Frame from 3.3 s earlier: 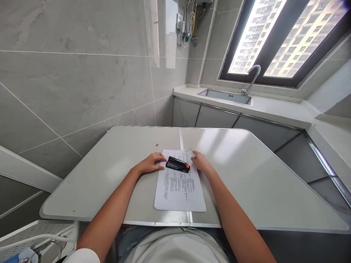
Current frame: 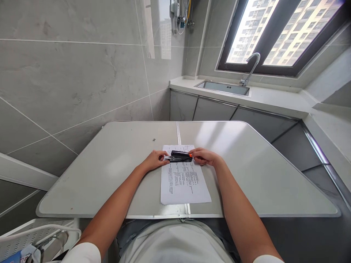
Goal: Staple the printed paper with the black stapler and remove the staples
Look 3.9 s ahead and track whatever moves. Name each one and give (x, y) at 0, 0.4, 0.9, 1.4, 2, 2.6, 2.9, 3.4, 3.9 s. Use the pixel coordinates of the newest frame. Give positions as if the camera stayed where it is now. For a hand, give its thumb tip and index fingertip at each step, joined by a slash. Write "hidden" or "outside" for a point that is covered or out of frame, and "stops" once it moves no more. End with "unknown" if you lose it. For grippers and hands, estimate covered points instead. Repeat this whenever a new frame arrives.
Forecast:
black stapler with orange button: (180, 156) (180, 157) (178, 156) (179, 153) (173, 153) (172, 150) (178, 148) (179, 157) (178, 159)
left hand: (169, 162)/(169, 159) (169, 163)/(169, 160) (167, 161)/(167, 158) (164, 150)/(166, 149) (160, 146)/(160, 147) (159, 148)/(162, 145) (158, 148)/(160, 145) stops
right hand: (192, 157)/(191, 157) (191, 156)/(188, 156) (180, 159)/(180, 155) (180, 156)/(177, 152) (177, 155)/(171, 152) (178, 153)/(169, 151) (182, 152)/(177, 147) (183, 160)/(182, 159) (183, 164)/(183, 160)

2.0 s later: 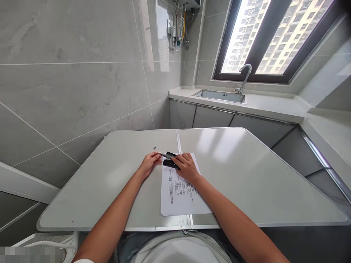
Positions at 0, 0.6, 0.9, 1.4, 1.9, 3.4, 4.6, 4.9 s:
black stapler with orange button: (173, 161) (172, 158) (178, 156) (179, 164) (178, 167) stops
small loose staple pieces: hidden hidden (159, 155) (158, 156) (159, 157) (157, 157) (160, 173) (160, 173)
left hand: (160, 154)/(161, 155) (159, 156)/(163, 153) (158, 157)/(161, 153) (158, 155)/(158, 151) (159, 156)/(159, 154) (159, 158)/(157, 153) (158, 181)/(158, 172) (159, 181)/(158, 172)
right hand: (177, 163)/(171, 160) (179, 161)/(170, 159) (182, 160)/(177, 155) (184, 168)/(183, 166) (184, 171)/(184, 168) (182, 172)/(184, 169) (163, 179)/(160, 180) (164, 178)/(160, 179)

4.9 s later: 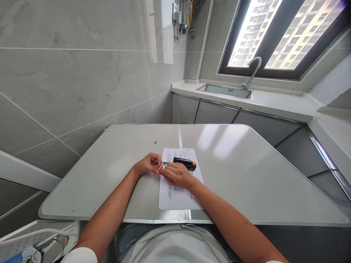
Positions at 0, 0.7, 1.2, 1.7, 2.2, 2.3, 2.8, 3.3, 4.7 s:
small loose staple pieces: (160, 167) hidden hidden hidden hidden hidden (199, 142) stops
left hand: (158, 175)/(158, 166) (160, 160)/(158, 155) (160, 154)/(157, 151) (160, 153)/(157, 150) (157, 151)/(157, 152) (153, 150)/(154, 151) (156, 151)/(157, 146) (158, 152)/(160, 146) (155, 148)/(159, 147)
right hand: (164, 173)/(160, 174) (181, 158)/(179, 160) (205, 149)/(202, 149) (201, 148)/(199, 149) (200, 149)/(197, 145) (201, 149)/(197, 143) (203, 149)/(202, 143) (202, 150)/(200, 145) (201, 149)/(197, 142)

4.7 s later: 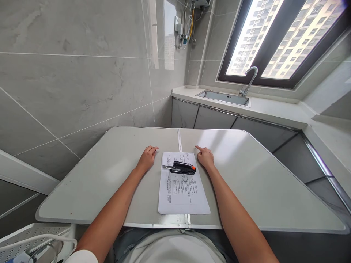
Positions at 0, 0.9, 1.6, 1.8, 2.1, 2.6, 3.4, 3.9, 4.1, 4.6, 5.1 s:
black stapler with orange button: (183, 168) (183, 168) (180, 167) (181, 167) (181, 167) (181, 167) (179, 168) (178, 168) (177, 169) (182, 164) (203, 155)
left hand: (155, 152)/(160, 151) (167, 168)/(165, 166) (166, 171)/(166, 167) (166, 171)/(166, 167) (164, 171)/(166, 169) (161, 168)/(165, 167) (166, 167)/(166, 166) (168, 169)/(167, 167) (169, 170)/(167, 166) (166, 159)/(166, 157) (169, 157)/(170, 152)
right hand: (201, 153)/(196, 147) (184, 157)/(182, 155) (178, 171)/(179, 167) (178, 171)/(183, 169) (178, 171)/(184, 170) (178, 171)/(184, 169) (175, 172)/(178, 171) (175, 172)/(181, 171) (174, 173)/(181, 171) (178, 168)/(184, 167) (203, 153)/(201, 149)

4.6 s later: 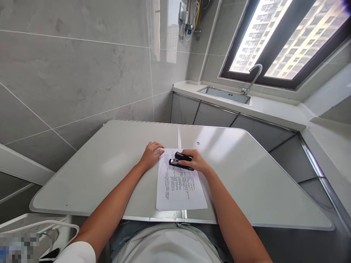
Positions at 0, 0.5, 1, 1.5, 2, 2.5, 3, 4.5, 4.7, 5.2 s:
black stapler with orange button: (182, 161) (202, 152) (199, 154) (195, 153) (192, 152) (191, 152) (191, 153) (193, 151) (198, 152) (199, 151)
left hand: (165, 154)/(165, 153) (168, 152)/(169, 148) (178, 158)/(177, 150) (185, 171)/(189, 159) (186, 172)/(189, 160) (185, 172)/(189, 160) (185, 173)/(189, 160) (185, 171)/(188, 158) (185, 170)/(187, 157) (183, 165)/(186, 156)
right hand: (178, 164)/(183, 163) (202, 150)/(200, 146) (197, 155)/(193, 150) (196, 154)/(190, 147) (194, 154)/(187, 147) (194, 154)/(187, 147) (193, 154)/(186, 149) (197, 155)/(191, 146) (203, 155)/(198, 148) (204, 154)/(200, 147)

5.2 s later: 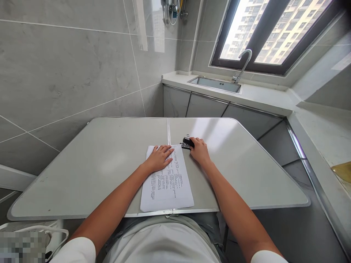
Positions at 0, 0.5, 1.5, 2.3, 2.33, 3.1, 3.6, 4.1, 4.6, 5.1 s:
black stapler with orange button: (188, 144) (188, 144) (188, 144) (188, 143) (188, 143) (189, 144) (188, 144) (191, 140) (166, 160) (166, 160)
left hand: (172, 158)/(175, 150) (172, 158)/(175, 150) (171, 158)/(175, 151) (171, 158)/(173, 151) (171, 158)/(173, 151) (170, 158)/(175, 150) (170, 158)/(173, 151) (168, 156)/(171, 150) (155, 151)/(160, 145) (156, 149)/(159, 145)
right hand: (193, 147)/(189, 140) (192, 147)/(189, 140) (193, 147)/(189, 140) (193, 147)/(189, 140) (193, 147)/(189, 140) (192, 147)/(189, 140) (193, 147)/(189, 140) (192, 144)/(192, 140) (168, 164)/(168, 158) (169, 164)/(170, 161)

